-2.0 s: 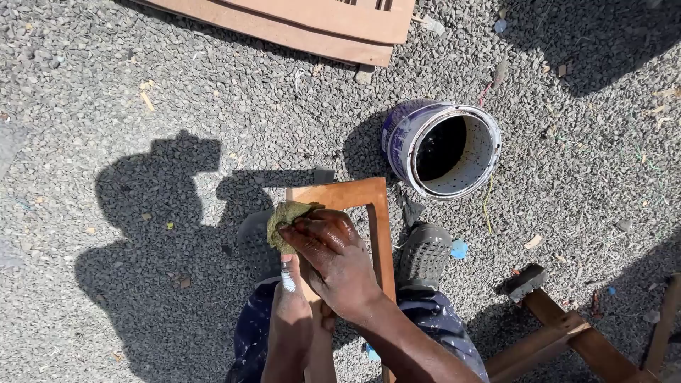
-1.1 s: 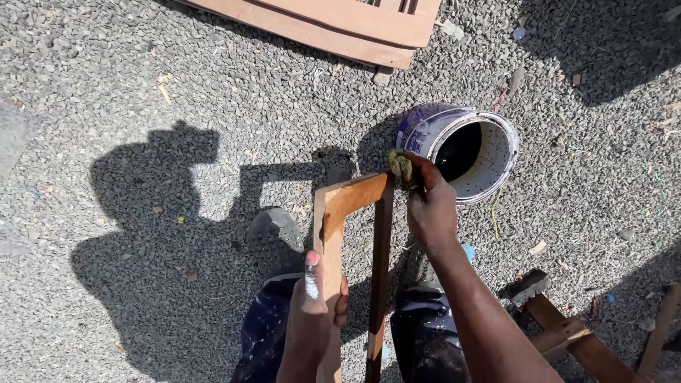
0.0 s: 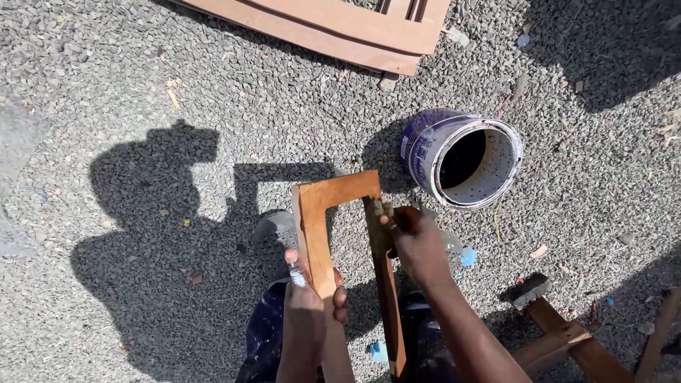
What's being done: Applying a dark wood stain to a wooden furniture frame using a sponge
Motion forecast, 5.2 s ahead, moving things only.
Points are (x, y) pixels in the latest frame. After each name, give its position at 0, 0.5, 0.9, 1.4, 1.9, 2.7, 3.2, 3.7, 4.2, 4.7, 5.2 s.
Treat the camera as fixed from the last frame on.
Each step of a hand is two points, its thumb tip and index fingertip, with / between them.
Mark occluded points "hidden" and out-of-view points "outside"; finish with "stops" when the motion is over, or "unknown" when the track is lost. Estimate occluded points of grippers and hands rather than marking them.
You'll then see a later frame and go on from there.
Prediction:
arched wooden frame being stained: (387, 293) (385, 245) (325, 274) (396, 326) (393, 321) (389, 305) (399, 354) (405, 277) (406, 283) (411, 312) (391, 314)
olive-green sponge: (381, 213) (336, 230) (335, 216) (368, 210) (350, 194) (368, 190) (327, 236) (326, 251) (329, 232) (408, 177) (398, 230)
left hand: (288, 257)/(340, 283) (295, 257)/(344, 278) (289, 264)/(332, 277) (309, 273)/(342, 292) (301, 266)/(340, 289) (307, 274)/(331, 288) (290, 289)/(277, 257) (268, 254)/(323, 280) (273, 251)/(323, 263) (294, 261)/(347, 302) (296, 258)/(341, 286)
right hand: (383, 218)/(383, 227) (329, 222)/(320, 224) (332, 221)/(331, 218) (380, 206)/(376, 212) (354, 201)/(352, 193) (372, 190)/(371, 197) (334, 224)/(345, 226) (332, 246)/(330, 260) (338, 254)/(333, 233) (407, 194)/(408, 188) (405, 235)/(402, 229)

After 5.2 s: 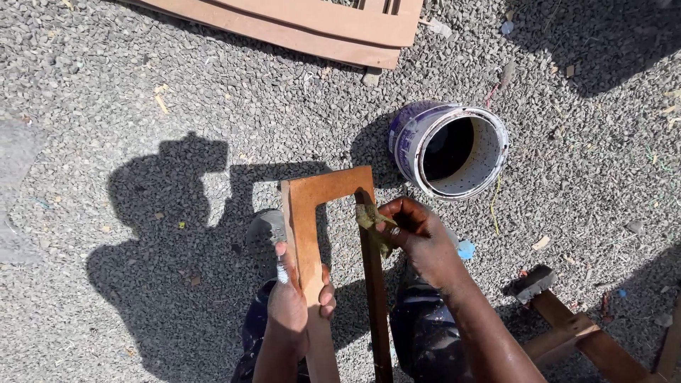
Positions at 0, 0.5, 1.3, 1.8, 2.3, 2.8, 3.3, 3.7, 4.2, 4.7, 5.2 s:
arched wooden frame being stained: (378, 309) (328, 281) (281, 218) (219, 262) (212, 247) (232, 253) (245, 249) (255, 255) (243, 260) (202, 280) outside
olive-green sponge: (371, 221) (413, 211) hidden hidden hidden hidden hidden (461, 142) (480, 166) (498, 266) (552, 282)
left hand: (280, 257)/(326, 283) (298, 254)/(333, 266) (461, 343)/(416, 342) (417, 315)/(371, 325) (405, 321)/(382, 323) (420, 320)/(397, 326) (429, 320)/(399, 326) (425, 318)/(391, 326) (401, 310)/(381, 329) (411, 302)/(385, 299) (350, 316)/(264, 252)
right hand: (378, 225)/(376, 220) (423, 208)/(424, 201) (465, 166)/(459, 159) (425, 152)/(427, 156) (444, 149)/(440, 146) (441, 141)/(438, 152) (442, 151)/(443, 134) (454, 125)/(456, 153) (476, 151)/(478, 134) (510, 222)/(487, 224) (547, 263)/(525, 229)

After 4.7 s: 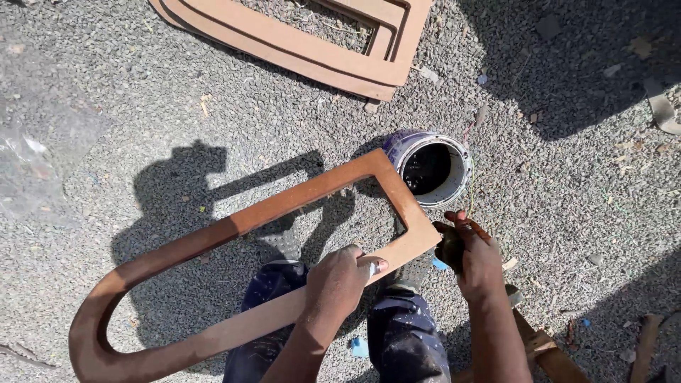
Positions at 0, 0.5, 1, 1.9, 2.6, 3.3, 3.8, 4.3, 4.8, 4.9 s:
arched wooden frame being stained: (234, 226) (150, 289) (321, 162) (293, 207) (315, 221) (316, 305) (266, 316) (265, 299) (299, 278) (301, 276)
olive-green sponge: (450, 248) (469, 242) (454, 182) (378, 177) (449, 141) (423, 190) (407, 246) (441, 173) hidden hidden
left hand: (380, 262)/(363, 262) (331, 197)/(297, 164) (327, 194)/(313, 197) (316, 224)/(305, 253) (326, 254)/(304, 266) (317, 312)/(319, 311) (350, 331)/(344, 305) (399, 316)/(361, 313) (400, 283)/(379, 281) (398, 288)/(376, 279)
right hand: (460, 215)/(446, 218) (465, 228)/(455, 207) (460, 182)/(462, 165) (385, 192)/(386, 185) (448, 161)/(451, 149) (430, 225)/(430, 183) (426, 274)/(418, 234) (441, 188)/(446, 174) (417, 180)/(429, 160) (418, 181)/(420, 175)

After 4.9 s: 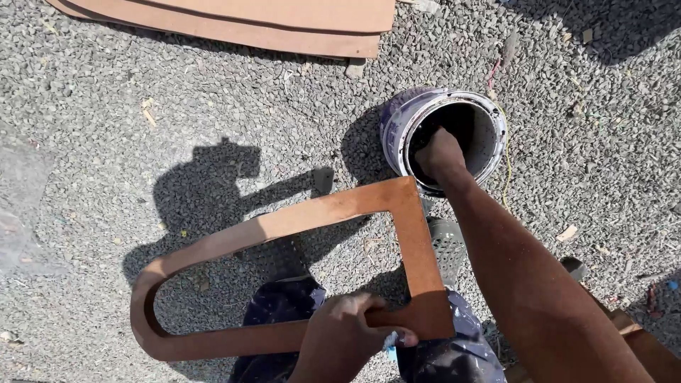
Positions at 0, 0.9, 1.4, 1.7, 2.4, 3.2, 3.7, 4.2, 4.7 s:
arched wooden frame being stained: (277, 337) (269, 357) (293, 353) (292, 355) (308, 325) (325, 311) (312, 312) (341, 328) (354, 344)
olive-green sponge: hidden hidden hidden hidden (456, 173) (376, 197) (368, 197) (518, 173) (543, 207)
left hand: (417, 339)/(385, 317) (404, 336)/(401, 333) (434, 349)/(409, 348) (438, 346)/(420, 349) (445, 334)/(442, 334) (450, 305)/(448, 305) (454, 303)/(448, 309) (533, 289)/(483, 297) (553, 295)/(467, 302)
right hand: (429, 157)/(431, 148) (454, 128)/(455, 132) (428, 130)/(432, 146) (444, 136)/(439, 140) (461, 189)/(468, 159) (396, 213)/(393, 197) (388, 211)/(387, 197) (529, 181)/(524, 175) (599, 232)/(577, 222)

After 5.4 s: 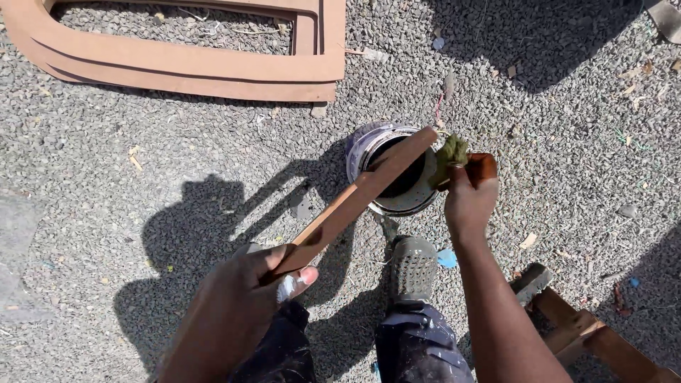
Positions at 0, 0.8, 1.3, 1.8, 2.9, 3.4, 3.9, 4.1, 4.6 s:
arched wooden frame being stained: (309, 243) (270, 227) (279, 222) (283, 220) (265, 207) (276, 210) (276, 214) (285, 216) (291, 214)
olive-green sponge: (449, 160) hidden hidden hidden (371, 174) (367, 196) (337, 210) (343, 213) (374, 178)
left hand: (315, 274)/(307, 275) (272, 243)/(280, 264) (281, 238)/(285, 269) (263, 255)/(288, 232) (268, 223)/(265, 256) (274, 225)/(283, 239) (250, 261)/(281, 230) (290, 231)/(291, 230) (274, 247)/(290, 224)
right hand: (452, 160)/(455, 160) (385, 163)/(394, 164) (409, 152)/(407, 163) (409, 152)/(405, 156) (371, 181)/(375, 175) (369, 189)/(376, 183) (350, 222)/(342, 199) (371, 232)/(345, 207) (391, 207)/(378, 174)

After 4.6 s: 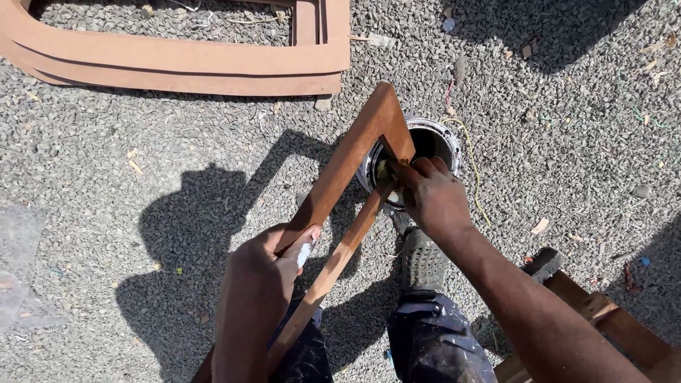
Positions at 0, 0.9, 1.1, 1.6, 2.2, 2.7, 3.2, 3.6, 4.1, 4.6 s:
arched wooden frame being stained: (304, 220) (292, 213) (289, 209) (292, 219) (320, 238) (336, 246) outside outside outside outside
olive-green sponge: (386, 171) (338, 274) (389, 181) (369, 213) (346, 242) (368, 259) (388, 275) (517, 351) (565, 378) (471, 321)
left hand: (290, 257)/(304, 230) (292, 228)/(287, 266) (296, 224)/(291, 265) (300, 234)/(285, 282) (331, 253)/(326, 249) (356, 255)/(353, 253) outside outside outside outside
right hand: (405, 202)/(390, 168) (346, 278)/(346, 277) (388, 189)/(394, 193) (375, 217)/(376, 223) (363, 270)/(352, 244) (352, 279)/(348, 262) (398, 286)/(392, 271) (571, 365)/(552, 343) (561, 373)/(543, 367) (482, 344)/(472, 326)

